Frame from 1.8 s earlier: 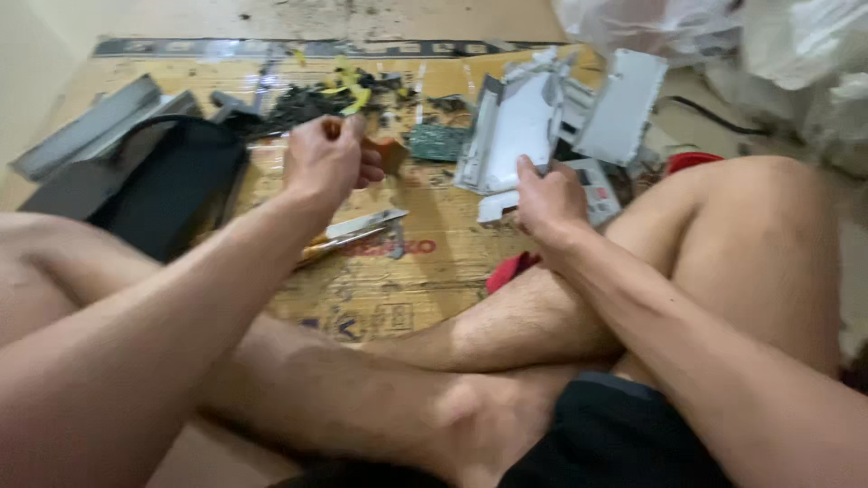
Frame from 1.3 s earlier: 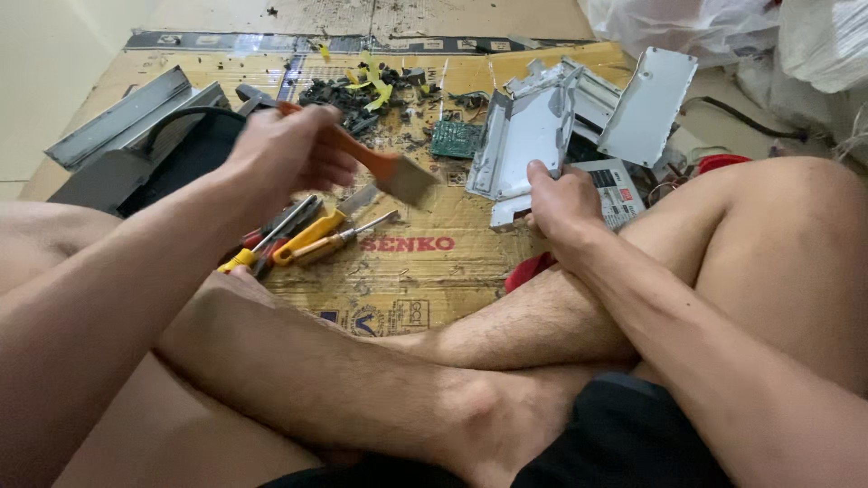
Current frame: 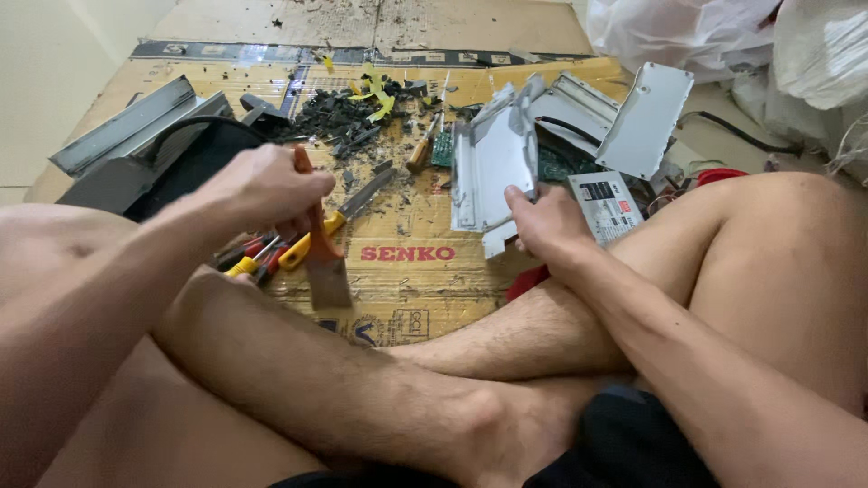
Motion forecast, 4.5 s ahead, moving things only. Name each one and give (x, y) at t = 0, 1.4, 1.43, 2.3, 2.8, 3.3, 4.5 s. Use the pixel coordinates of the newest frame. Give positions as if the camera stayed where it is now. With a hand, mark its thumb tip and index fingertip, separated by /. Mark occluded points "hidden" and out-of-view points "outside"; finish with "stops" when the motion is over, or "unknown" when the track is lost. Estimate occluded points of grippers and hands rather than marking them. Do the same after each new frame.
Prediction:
gray metal casing with residue: (494, 163) (448, 191) (450, 187) (447, 202) stops
orange-handled paintbrush: (319, 237) (264, 188) stops
yellow-handled knife: (336, 218) (379, 289) (379, 289) (336, 226) (352, 231) (362, 239) (353, 238)
left hand: (331, 191)/(315, 224) (398, 277)/(392, 258) (399, 285)/(393, 265) (379, 213)/(371, 221) (394, 217)/(374, 236) (403, 231)/(381, 256) (406, 213)/(399, 221)
right hand: (505, 195)/(520, 210) (484, 228)/(498, 235) (484, 227)/(499, 233) (479, 237)/(504, 236) (492, 233)/(511, 232) (486, 235)/(507, 237) (479, 231)/(502, 235)

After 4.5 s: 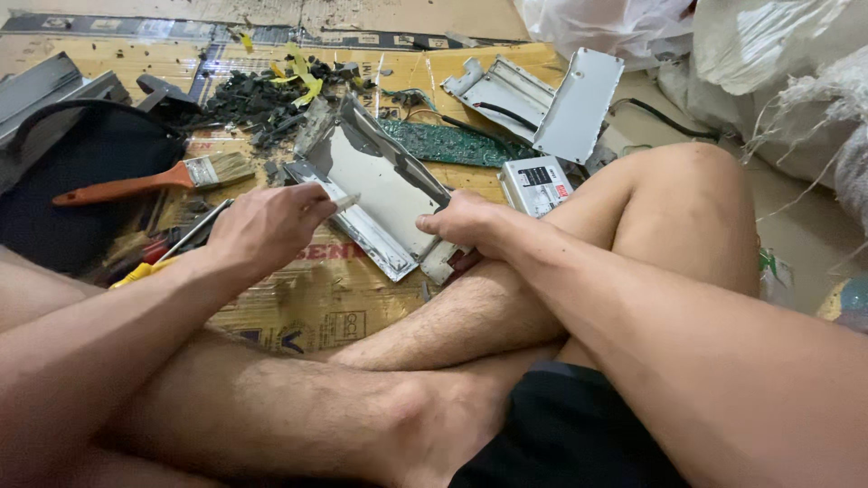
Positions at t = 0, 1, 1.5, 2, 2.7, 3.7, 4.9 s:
yellow-handled knife: (271, 233) (282, 275) (276, 247) (274, 238) (279, 243) (224, 269) (217, 263)
left hand: (330, 203)/(325, 211) (382, 257)/(364, 275) (337, 217)/(324, 240) (337, 215)/(315, 232) (341, 218)/(325, 240) (336, 232)/(307, 261) (319, 234)/(296, 257)

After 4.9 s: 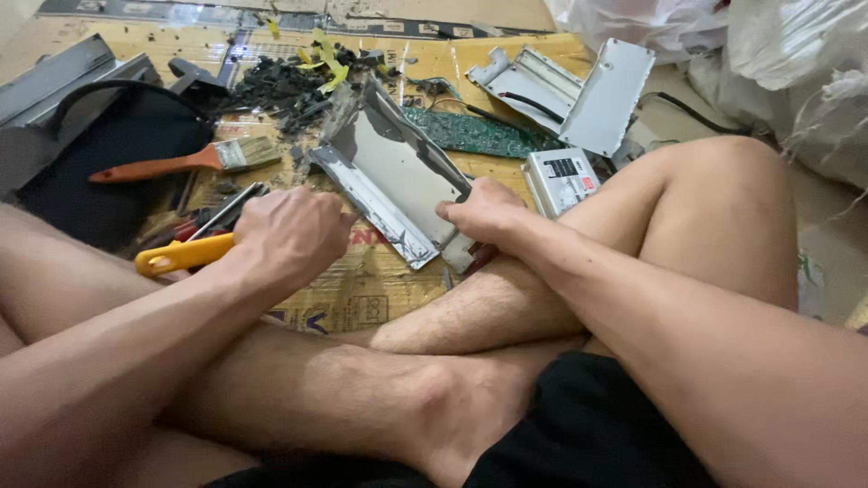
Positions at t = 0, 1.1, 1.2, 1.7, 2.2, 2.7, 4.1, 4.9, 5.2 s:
yellow-handled knife: (247, 243) (273, 255) (268, 251) (267, 238) (282, 251) (279, 258) stops
left hand: (346, 218)/(323, 240) (372, 225)/(352, 251) (362, 220)/(338, 250) (357, 232)/(338, 247) (381, 250)/(359, 261) (371, 257)/(350, 269) (366, 238)/(347, 253) (367, 230)/(341, 248) (372, 236)/(347, 257)
right hand: (448, 201)/(471, 207) (445, 208)/(458, 215) (443, 209)/(461, 216) (432, 211)/(444, 221) (434, 210)/(442, 217) (441, 208)/(452, 215) (439, 205)/(448, 212) stops

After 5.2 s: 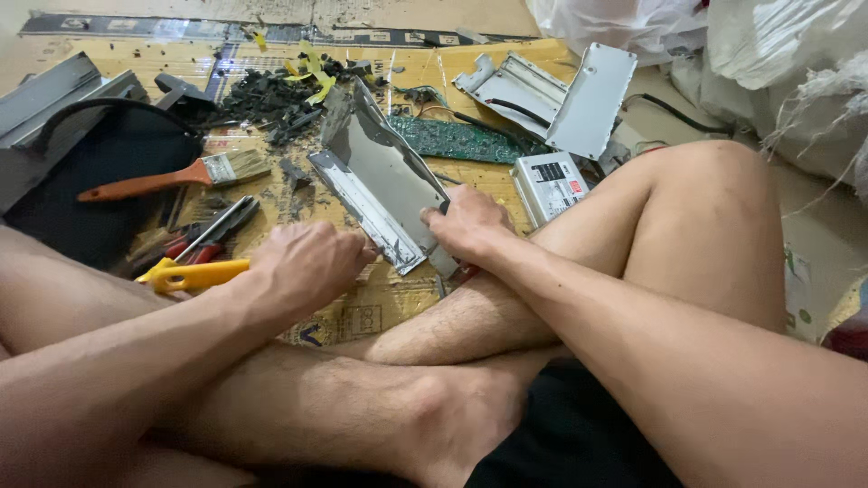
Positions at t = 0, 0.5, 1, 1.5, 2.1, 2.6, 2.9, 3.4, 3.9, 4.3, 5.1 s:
yellow-handled knife: (263, 268) (263, 269) (272, 270) (252, 264) (281, 268) (281, 277) (278, 270) (276, 261) (280, 267) (282, 277) (303, 276)
left hand: (361, 246)/(337, 267) (356, 246)/(338, 261) (357, 273)/(332, 273) (354, 246)/(334, 259) (376, 267)/(357, 276) (376, 273)/(358, 285) (364, 270)/(354, 280) (368, 241)/(345, 259) (358, 256)/(345, 267) (377, 264)/(358, 279) (397, 248)/(372, 267)

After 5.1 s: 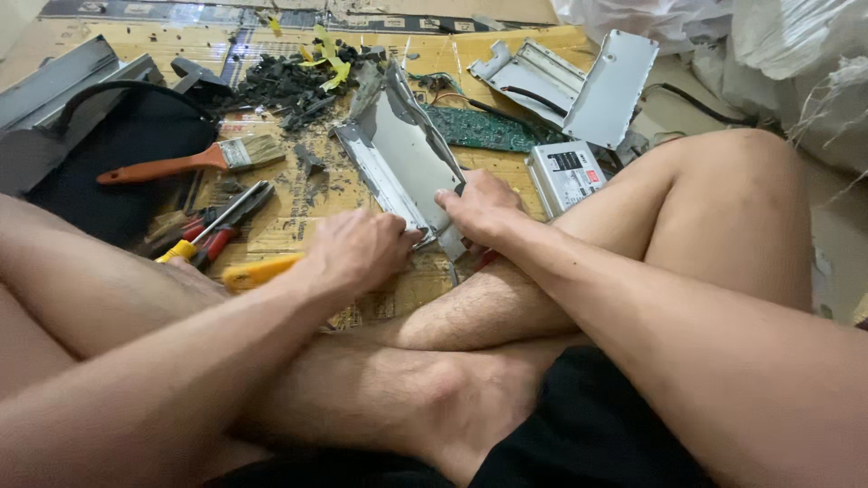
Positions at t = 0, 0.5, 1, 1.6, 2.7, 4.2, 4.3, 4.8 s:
gray metal casing with residue: (400, 156) (402, 153) (421, 146) (465, 135) stops
yellow-handled knife: (319, 259) (328, 254) (326, 241) hidden hidden hidden hidden (353, 232)
left hand: (412, 234)/(387, 252) (411, 241)/(396, 254) (408, 202)/(386, 228) (424, 216)/(417, 223) (438, 209)/(415, 223) (440, 208)/(428, 224) (460, 207)/(432, 225) (419, 209)/(407, 228)
right hand: (442, 192)/(452, 206) (444, 191)/(455, 202) (429, 180)/(456, 198) (459, 178)/(486, 193) (458, 177)/(472, 197) (452, 183)/(475, 205) (458, 188)/(471, 206) (457, 177)/(472, 200)

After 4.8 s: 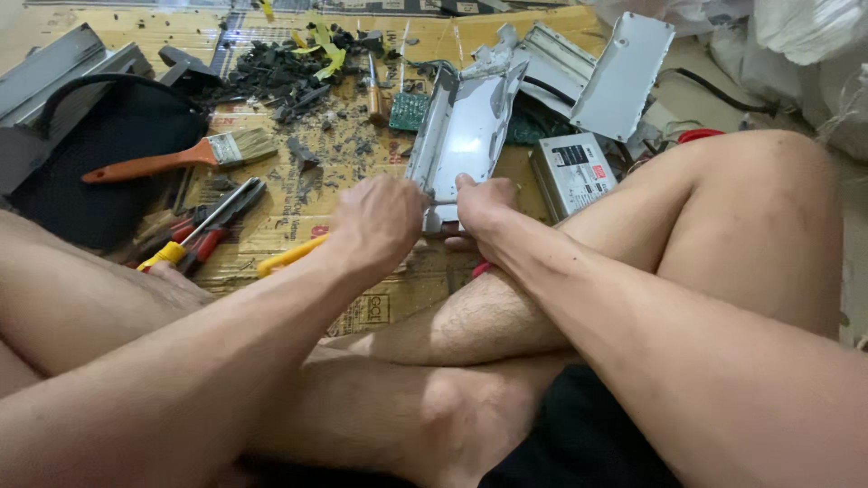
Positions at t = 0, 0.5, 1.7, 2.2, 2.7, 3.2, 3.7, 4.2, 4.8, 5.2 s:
gray metal casing with residue: (465, 133) (459, 128) (407, 149) (423, 135) (455, 123) (454, 94) (455, 100) (437, 115) (419, 128) (420, 143)
orange-handled paintbrush: (189, 155) (189, 155) (189, 155) (189, 155) (197, 152) (418, 204) (386, 209) (359, 178) (387, 239) (278, 145)
yellow-handled knife: (346, 233) (391, 219) (302, 258) (255, 264) (208, 284) stops
left hand: (416, 209)/(403, 227) (408, 217)/(402, 240) (388, 244)/(369, 254) (342, 222)/(336, 236) (201, 183)/(181, 170) (420, 220)/(415, 227) (373, 226)/(381, 225) (360, 200)/(356, 221) (384, 230)/(382, 257) (289, 188)/(263, 143)
right hand: (456, 174)/(472, 197) (444, 175)/(460, 201) (437, 193)/(446, 193) (443, 183)/(465, 183) (478, 167)/(488, 207) (478, 168)/(500, 190) (481, 162)/(495, 175) (464, 175)/(484, 197) (456, 194)/(471, 199) (451, 198)/(467, 202)

